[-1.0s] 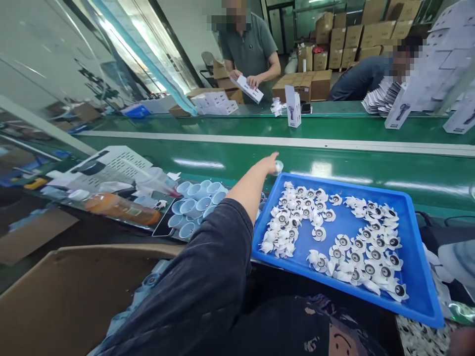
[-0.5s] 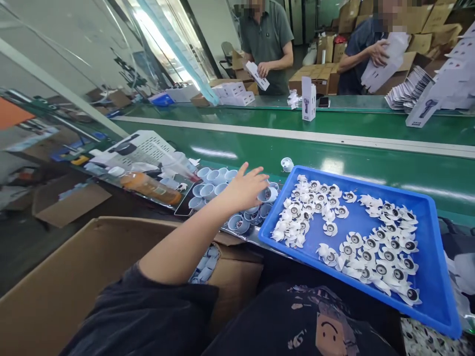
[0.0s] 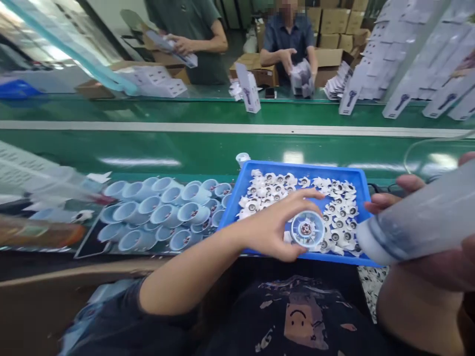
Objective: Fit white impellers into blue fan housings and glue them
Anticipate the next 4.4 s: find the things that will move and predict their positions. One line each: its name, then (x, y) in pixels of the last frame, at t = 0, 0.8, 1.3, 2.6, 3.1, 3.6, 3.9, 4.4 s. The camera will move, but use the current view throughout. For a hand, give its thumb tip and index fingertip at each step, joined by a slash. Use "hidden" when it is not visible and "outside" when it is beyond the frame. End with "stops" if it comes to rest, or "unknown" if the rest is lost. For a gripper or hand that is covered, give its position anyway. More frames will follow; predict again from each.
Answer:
translucent glue bottle with green cap: (427, 220) (418, 212) hidden (379, 220) (379, 220) (379, 220) (379, 220) (404, 210)
light blue fan housing: (307, 229) (334, 266) (263, 205) (273, 226) (277, 233) (279, 230) (225, 132) (219, 164)
white impeller: hidden hidden hidden (274, 224) (280, 232) (280, 230) (220, 130) (219, 163)
left hand: (303, 251)/(321, 220) (350, 289)/(346, 257) (276, 213)/(265, 196) (284, 232)/(284, 211) (279, 231)/(285, 216) (294, 245)/(287, 210) (232, 148)/(218, 121) (220, 165)/(215, 156)
right hand: outside/(431, 181) (471, 234)/(394, 199) unknown

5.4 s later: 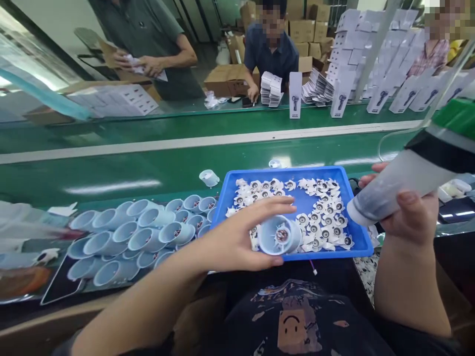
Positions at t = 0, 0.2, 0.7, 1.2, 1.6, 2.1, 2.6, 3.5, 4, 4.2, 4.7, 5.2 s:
translucent glue bottle with green cap: (412, 170) (392, 182) (391, 204) (391, 200) (349, 200) (349, 201) (370, 198) stops
light blue fan housing: (279, 235) (297, 223) (301, 200) (298, 232) (315, 256) (321, 257) (264, 211) (276, 219) (281, 237) (276, 229) (217, 169) (192, 182)
white impeller: hidden hidden hidden hidden hidden hidden hidden (293, 212) (280, 235) (273, 229) (213, 167) hidden
left hand: (282, 246)/(299, 214) (298, 239)/(314, 227) (301, 211)/(297, 194) (303, 244)/(313, 217) (337, 267)/(327, 248) (342, 276)/(333, 243) (270, 219)/(264, 198) (281, 233)/(276, 205) (279, 241)/(283, 223) (284, 237)/(279, 216) (227, 177)/(211, 151) (209, 186)/(201, 170)
right hand: (397, 180)/(390, 159) (397, 169)/(371, 145) (415, 189)/(398, 157) (448, 186)/(388, 152) (448, 192)/(361, 190) (394, 173)/(350, 188) (321, 209)/(320, 197) (294, 210)/(286, 204) (273, 235)/(272, 236) (278, 246)/(278, 247) (311, 245)/(306, 242) (328, 258)/(320, 256)

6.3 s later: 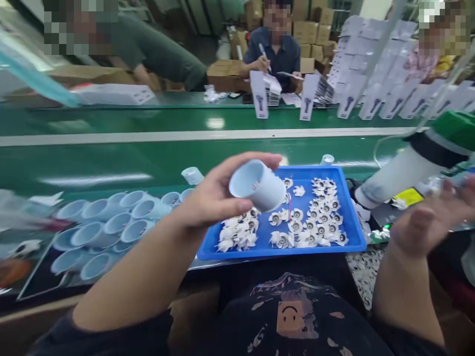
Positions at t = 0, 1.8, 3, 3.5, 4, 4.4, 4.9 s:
light blue fan housing: (257, 185) (234, 207) (244, 227) (253, 230) (216, 155) (185, 171) (208, 174)
white impeller: hidden hidden (280, 212) (268, 227) (224, 153) hidden hidden
left hand: (260, 207)/(273, 164) (253, 213)/(244, 197) (264, 230)/(261, 205) (271, 231)/(269, 213) (233, 163)/(218, 140) (198, 170)/(191, 166) (195, 206)/(214, 192)

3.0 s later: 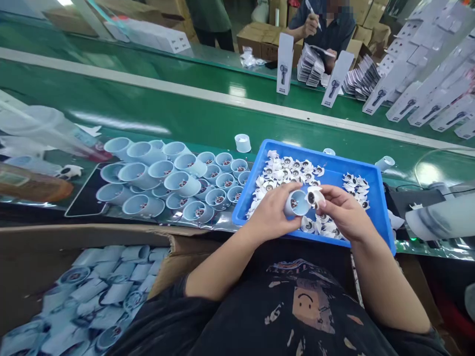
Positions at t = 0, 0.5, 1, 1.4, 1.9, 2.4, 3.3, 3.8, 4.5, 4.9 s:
translucent glue bottle with green cap: (444, 218) (444, 218) (444, 218) (444, 218) (444, 218) (444, 218) outside outside (458, 184) (458, 184)
light blue fan housing: (297, 204) (314, 208) (280, 123) (229, 134) (259, 142) stops
light blue fan housing: hidden hidden hidden hidden (242, 164) (336, 131) (362, 244) (337, 228) (295, 193) (297, 197)
white impeller: (315, 199) (306, 210) (274, 126) hidden hidden hidden hidden hidden hidden hidden
left hand: (298, 212)/(303, 187) (308, 214)/(310, 196) (280, 139)/(272, 111) (233, 138)/(227, 132) (229, 172)/(246, 163) (278, 143)/(297, 91) (374, 265)/(370, 238) (339, 249)/(346, 215) (305, 203)/(302, 185) (306, 208)/(303, 189)
right hand: (317, 199)/(309, 192) (309, 213)/(302, 212) (343, 233)/(336, 227) (346, 240)/(338, 235) (331, 244)/(322, 240) (452, 232)/outside outside outside (316, 204)/(312, 192) (333, 206)/(329, 197)

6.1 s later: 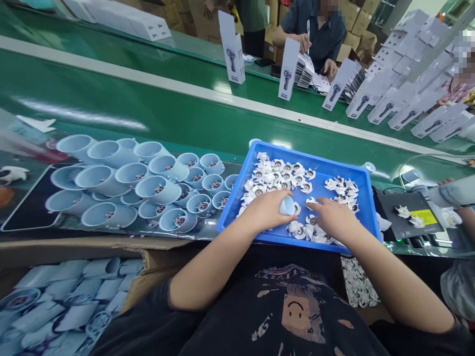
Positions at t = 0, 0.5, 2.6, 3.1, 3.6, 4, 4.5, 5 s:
translucent glue bottle with green cap: (454, 193) (454, 193) (454, 193) (454, 193) (454, 193) (454, 193) (454, 193) outside
light blue fan housing: (287, 206) (288, 203) (253, 143) stops
light blue fan housing: hidden hidden hidden (228, 167) (257, 141) (244, 135) (266, 153) (322, 217)
left hand: (295, 217)/(293, 199) (295, 216)/(294, 192) (227, 182)/(235, 174) (227, 162)/(225, 164) (255, 131)/(251, 134) (233, 124)/(253, 124) (266, 136)/(271, 137) (329, 235)/(337, 208)
right hand: (314, 216)/(309, 202) (309, 201)/(312, 199) unknown

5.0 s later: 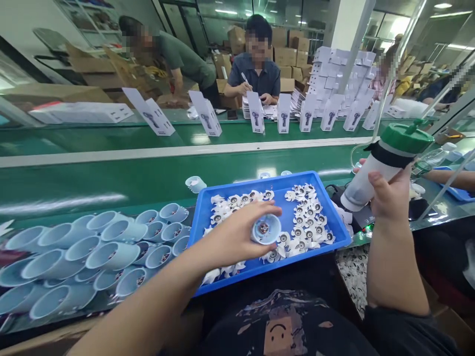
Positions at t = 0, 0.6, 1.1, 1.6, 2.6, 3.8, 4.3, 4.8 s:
translucent glue bottle with green cap: (382, 166) (366, 189) (362, 195) (354, 196) (333, 199) (333, 199) (333, 199) (368, 191)
light blue fan housing: (266, 229) (311, 251) (306, 258) (194, 221) (237, 244) (160, 169) (159, 185) hidden
white impeller: hidden hidden hidden hidden (238, 241) (162, 166) (158, 182) hidden
left hand: (274, 245)/(281, 217) (328, 268)/(320, 243) (322, 288)/(316, 228) (223, 223)/(209, 202) (259, 249)/(254, 228) (182, 173)/(171, 166) (193, 207)/(181, 200) (203, 194)/(198, 164)
right hand: (372, 172)/(391, 148) (374, 158)/(332, 177) (396, 183)/(362, 153) (273, 225)/(273, 214) (252, 241)/(254, 231) (308, 260)/(299, 253) unknown

